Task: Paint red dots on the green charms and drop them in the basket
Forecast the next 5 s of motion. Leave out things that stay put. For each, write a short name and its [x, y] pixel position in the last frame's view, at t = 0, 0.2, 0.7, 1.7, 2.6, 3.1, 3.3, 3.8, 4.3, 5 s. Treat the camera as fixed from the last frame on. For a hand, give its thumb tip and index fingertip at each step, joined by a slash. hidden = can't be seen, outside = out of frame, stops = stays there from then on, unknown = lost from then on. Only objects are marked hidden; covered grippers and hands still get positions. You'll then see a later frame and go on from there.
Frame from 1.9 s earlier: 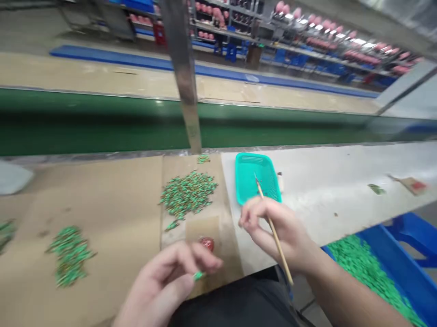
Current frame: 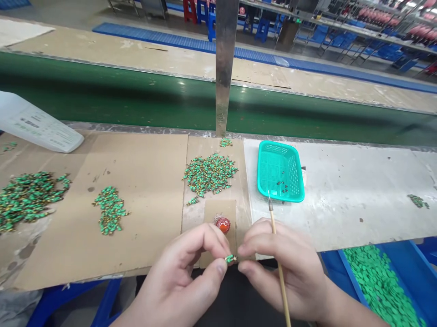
thin wooden paintbrush: [279, 262] [275, 264] [270, 264] [266, 264] [267, 245] [302, 231] [303, 223] [301, 241] [289, 236] [265, 208]
small green charm: [230, 259] [231, 260] [230, 256] [231, 249] [231, 224] hidden hidden hidden hidden hidden
small green charm: hidden hidden hidden hidden hidden hidden hidden hidden [192, 232] [207, 227]
left hand: [222, 252]/[221, 272] [221, 252]/[222, 271] [222, 260]/[224, 268] [222, 246]/[223, 264] [223, 220]/[225, 231] [143, 204]/[153, 203] [115, 225]/[126, 225] [151, 219]/[150, 219] [194, 232]/[200, 233] [211, 227]/[205, 235]
right hand: [243, 259]/[241, 259] [240, 257]/[236, 261] [240, 254]/[233, 262] [244, 251]/[231, 258] [246, 233]/[240, 232] [290, 222]/[271, 218] [287, 216]/[275, 217] [269, 216]/[260, 220] [259, 217]/[251, 217] [248, 210]/[246, 215]

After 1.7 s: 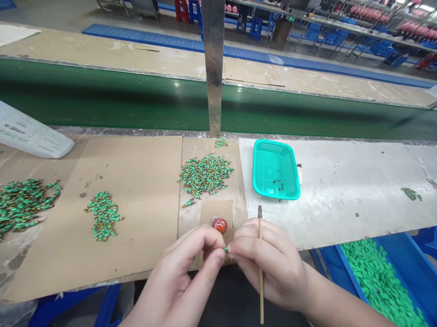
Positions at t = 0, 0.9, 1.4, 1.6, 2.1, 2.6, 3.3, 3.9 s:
thin wooden paintbrush: [261, 263] [262, 245] [298, 229] [299, 221] [296, 239] [284, 235] [261, 207] [254, 209]
small green charm: [226, 250] [227, 224] hidden hidden hidden hidden hidden hidden
small green charm: hidden hidden hidden hidden hidden [188, 235] [202, 229] [201, 230]
left hand: [217, 248]/[219, 266] [219, 221]/[221, 232] [137, 208]/[148, 207] [108, 230]/[121, 230] [146, 223]/[145, 223] [189, 234]/[195, 236] [207, 229]/[201, 237] [200, 231]/[197, 233]
right hand: [238, 252]/[226, 260] [241, 234]/[235, 232] [285, 220]/[267, 217] [282, 214]/[271, 216] [264, 215]/[255, 220] [255, 216]/[247, 217] [244, 210]/[242, 215] [235, 217]/[237, 223]

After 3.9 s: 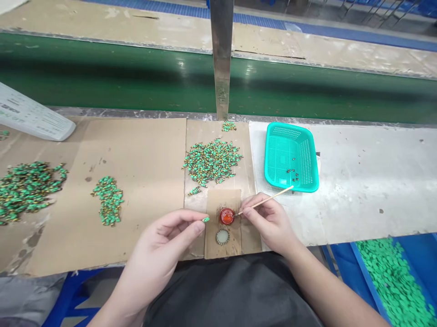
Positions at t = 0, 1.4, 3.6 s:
thin wooden paintbrush: [264, 200] [307, 227] [300, 164]
small green charm: [206, 220] [224, 239] hidden
left hand: [206, 222]/[202, 222] [225, 235]/[219, 246] unknown
right hand: [244, 208]/[245, 214] [250, 240]/[250, 241] [293, 162]/[288, 165]

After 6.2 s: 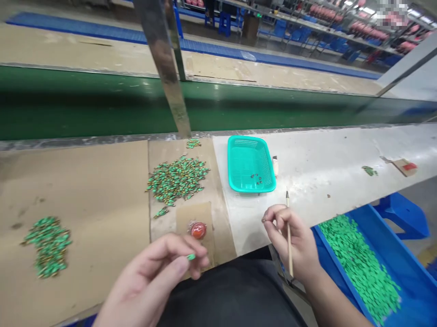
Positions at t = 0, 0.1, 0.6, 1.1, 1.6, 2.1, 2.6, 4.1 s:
thin wooden paintbrush: [290, 234] [286, 256] [256, 269] [254, 270] [253, 266] [249, 264] [250, 263] [242, 252]
small green charm: [191, 257] [204, 259] [206, 270] [206, 268] [204, 265] [205, 266] [204, 265] [206, 243]
left hand: [185, 253]/[185, 268] [202, 255]/[203, 271] [205, 266]/[207, 283] [207, 258]/[210, 276] [200, 262]/[201, 279] [195, 269]/[203, 281] [200, 262]/[204, 274] [202, 242]/[207, 255]
right hand: [264, 221]/[275, 232] [255, 241]/[274, 253] [219, 274]/[242, 291] [220, 269]/[235, 295] [212, 261]/[207, 269] [208, 267]/[203, 273] [208, 265]/[206, 270] [207, 240]/[205, 252]

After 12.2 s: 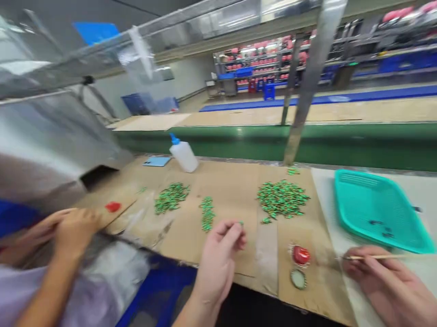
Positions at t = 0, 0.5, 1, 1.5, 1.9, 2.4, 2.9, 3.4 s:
thin wooden paintbrush: hidden [363, 243] [358, 245] [355, 245] [389, 269] [396, 283] [399, 285] [400, 288]
small green charm: [241, 224] [264, 235] [269, 246] [272, 250] [304, 276] [308, 281] [308, 284] [309, 289]
left hand: [250, 225]/[244, 227] [267, 234]/[256, 240] [269, 243]/[262, 250] [273, 247]/[266, 253] [299, 264]/[294, 281] [303, 269]/[298, 285] [302, 274]/[297, 288] [306, 279]/[303, 294]

